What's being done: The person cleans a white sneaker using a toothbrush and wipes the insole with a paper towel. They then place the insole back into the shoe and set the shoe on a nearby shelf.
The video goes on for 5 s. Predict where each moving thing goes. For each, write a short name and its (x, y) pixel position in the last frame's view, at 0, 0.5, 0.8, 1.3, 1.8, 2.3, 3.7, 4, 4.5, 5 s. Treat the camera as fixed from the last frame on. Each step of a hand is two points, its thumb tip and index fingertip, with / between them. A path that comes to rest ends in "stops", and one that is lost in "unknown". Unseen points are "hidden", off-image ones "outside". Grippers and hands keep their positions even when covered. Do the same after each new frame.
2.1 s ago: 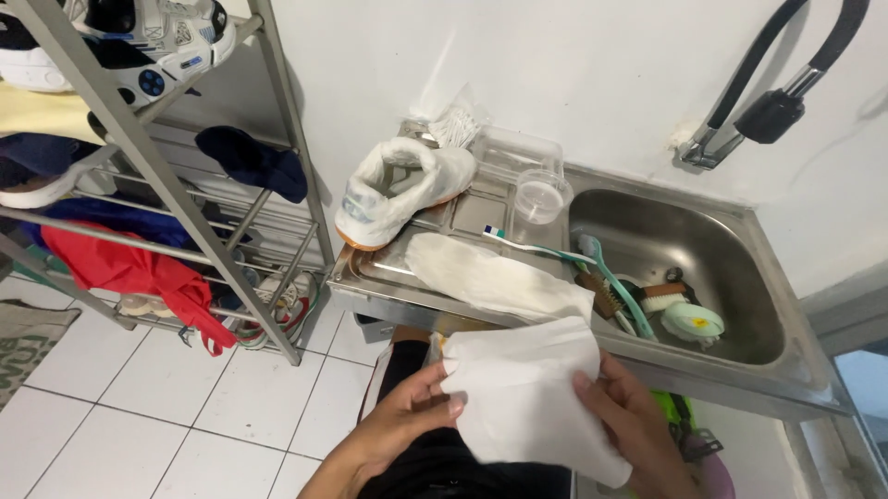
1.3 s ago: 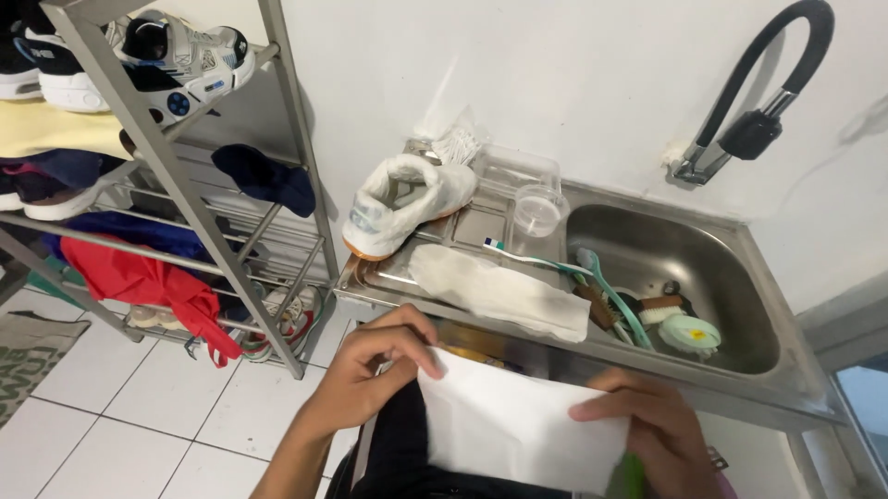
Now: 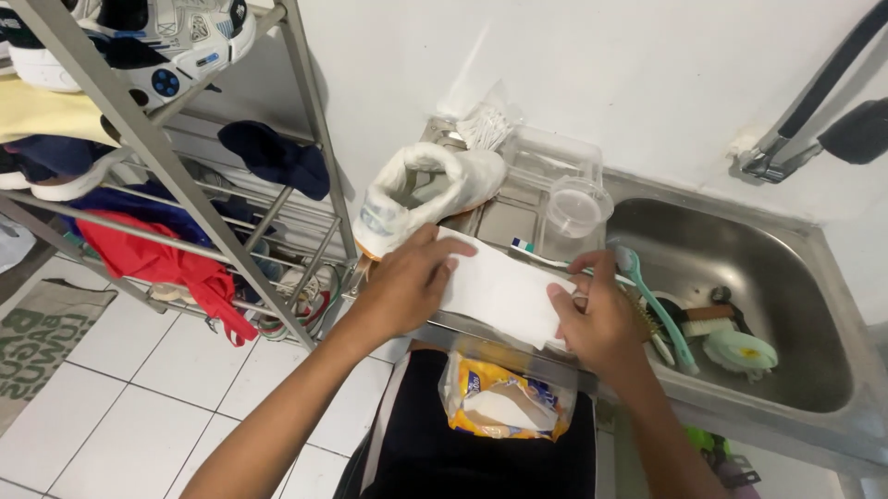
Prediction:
left hand: (450, 265)/(472, 260) (445, 274)/(468, 252) (437, 286)/(467, 258) (440, 269)/(466, 246) (439, 283)/(458, 265) (423, 285)/(452, 251) (466, 335)/(479, 300) (473, 332)/(482, 303) (473, 317)/(475, 307) (489, 320)/(494, 287)
right hand: (559, 287)/(574, 275) (547, 283)/(550, 279) (537, 287)/(536, 289) (565, 286)/(557, 283) (544, 279)/(536, 286) (530, 345)/(531, 319) (505, 368)/(493, 310) (564, 303)/(521, 275) (515, 354)/(488, 289) (514, 376)/(505, 295)

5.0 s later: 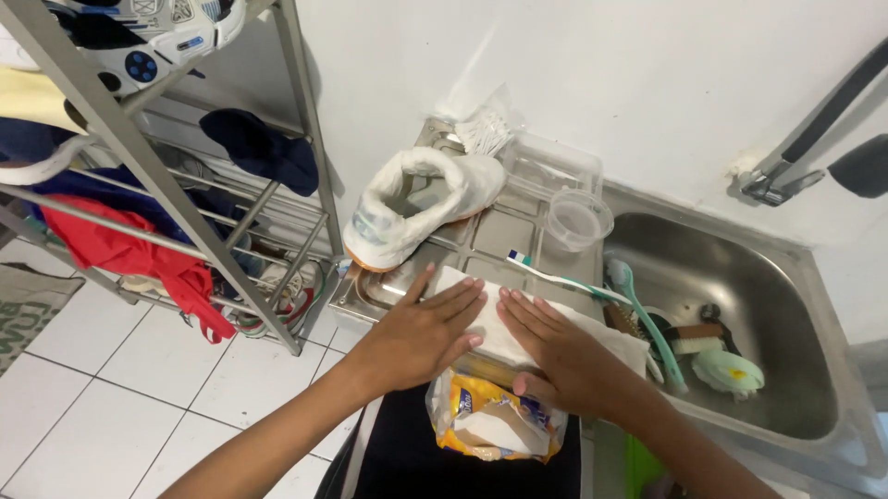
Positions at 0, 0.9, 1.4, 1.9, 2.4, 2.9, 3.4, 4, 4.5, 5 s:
white paper towel: (493, 316) (487, 313) (510, 326) (517, 321) (524, 319) (523, 322) stops
white and teal toothbrush: (565, 281) (565, 281) (565, 281) (565, 281) (564, 281) (616, 225) (559, 360) (600, 373) (641, 385) (582, 348)
left hand: (480, 340)/(486, 304) (473, 333)/(478, 282) (473, 333)/(476, 280) (509, 338)/(516, 289) (487, 347)/(488, 332) (488, 345)/(491, 335) (500, 355)/(500, 339) (496, 362)/(500, 345) (490, 359)/(499, 346) (469, 354)/(475, 336)
right hand: (503, 400)/(496, 311) (483, 380)/(488, 300) (568, 309)/(529, 276) (520, 398)/(530, 322) (594, 288)/(593, 289) (676, 225)/(650, 229) (583, 388)/(586, 377) (625, 400)/(617, 404) (672, 414)/(668, 410) (602, 368)/(598, 367)

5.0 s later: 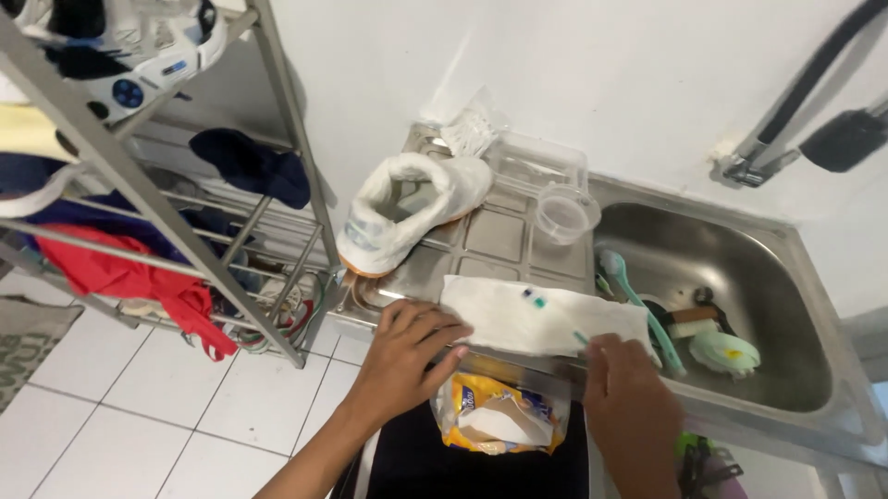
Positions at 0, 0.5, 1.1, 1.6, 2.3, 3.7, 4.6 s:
white and teal toothbrush: (576, 334) (543, 317) (521, 332) (499, 370) (516, 378) (614, 219) (594, 330)
left hand: (466, 348)/(471, 330) (466, 351)/(468, 330) (414, 300)/(434, 286) (471, 292)/(489, 245) (470, 310)/(495, 273) (480, 341)/(478, 316) (483, 354)/(485, 322)
right hand: (597, 353)/(594, 353) (558, 341)/(555, 336) (535, 355)/(537, 340) (517, 395)/(507, 369) (539, 410)/(528, 388) (644, 229)/(639, 230) (607, 365)/(604, 360)

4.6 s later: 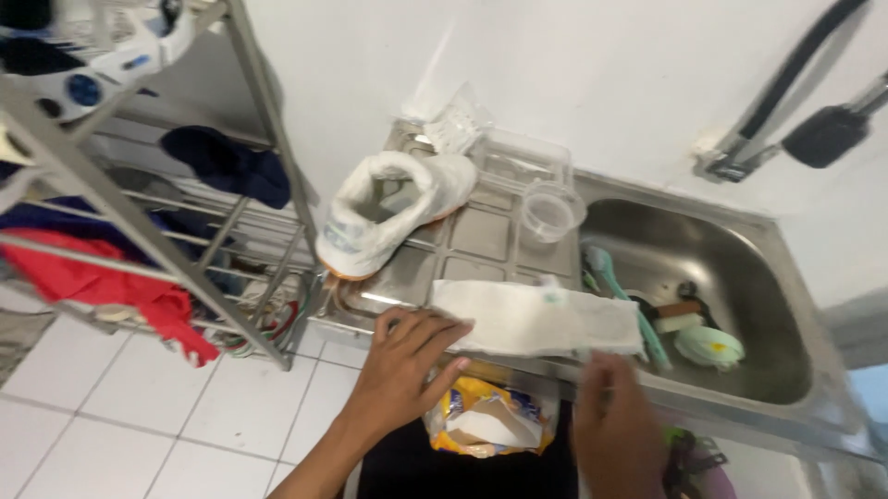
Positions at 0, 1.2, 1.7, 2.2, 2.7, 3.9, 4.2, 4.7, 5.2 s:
white and teal toothbrush: (580, 333) (446, 373) (469, 382) (496, 387) (567, 376) (626, 337) (608, 345) (521, 315) (518, 297)
left hand: (468, 360)/(470, 327) (518, 255)/(534, 273) (510, 245)/(539, 251) (517, 253)/(535, 258) (503, 288)/(530, 263) (525, 393)/(509, 337) (526, 397)/(510, 338) (529, 419)/(514, 340) (532, 422)/(513, 343)
right hand: (593, 368)/(590, 361) (462, 403)/(460, 390) (482, 410)/(477, 393) (515, 416)/(505, 405) (588, 421)/(582, 403) (648, 373)/(643, 364) (626, 368)/(624, 364) (541, 338)/(532, 346) (535, 325)/(528, 323)

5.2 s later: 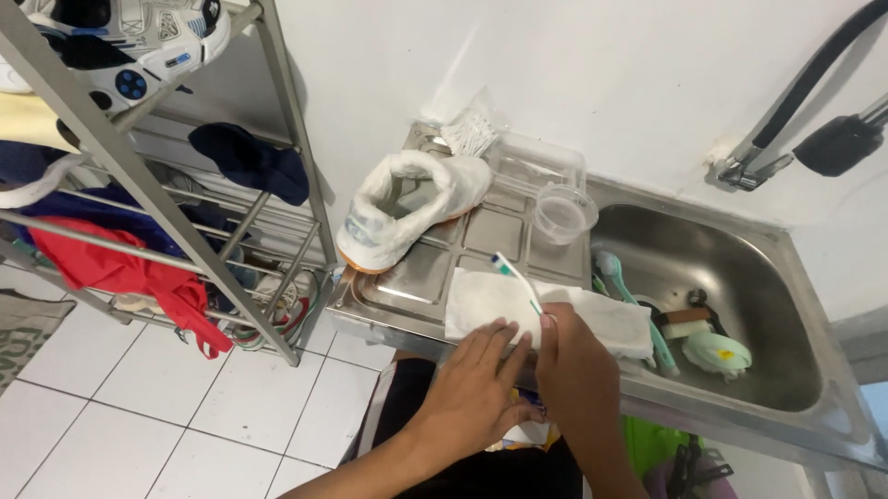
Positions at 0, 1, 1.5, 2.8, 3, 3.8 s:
white and teal toothbrush: (531, 294) (610, 218) (605, 250) (523, 317) (572, 316) (560, 374)
left hand: (542, 416)/(526, 338) (566, 427)/(568, 371) (565, 436)/(571, 364) (573, 439)/(571, 365) (560, 467)/(574, 425) (486, 348)/(498, 335)
right hand: (548, 321)/(541, 320) (636, 234)/(632, 237) (641, 263)/(634, 272) (547, 331)/(540, 330) (589, 341)/(587, 327) (581, 397)/(573, 378)

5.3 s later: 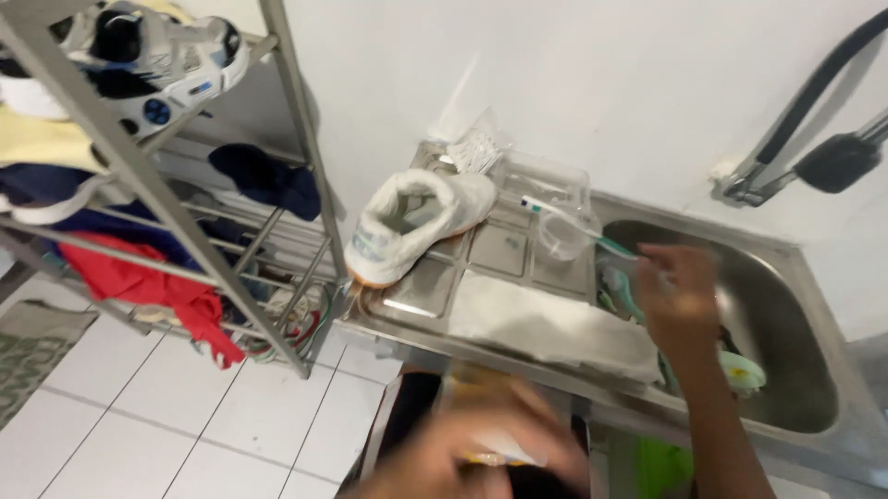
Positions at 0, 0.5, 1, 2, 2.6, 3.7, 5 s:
white paper towel: (534, 322) (534, 322) (550, 332) (517, 343) (511, 335) (502, 406) (506, 351)
white tissue-covered insole: (552, 326) (552, 326) (562, 340) (518, 355) (509, 347) (501, 419) (506, 362)
right hand: (644, 268)/(645, 258) (674, 351)/(679, 340) (665, 386)/(652, 370) (543, 437)/(544, 419) (520, 425)/(530, 389) outside/(522, 481) (517, 442)/(519, 411)

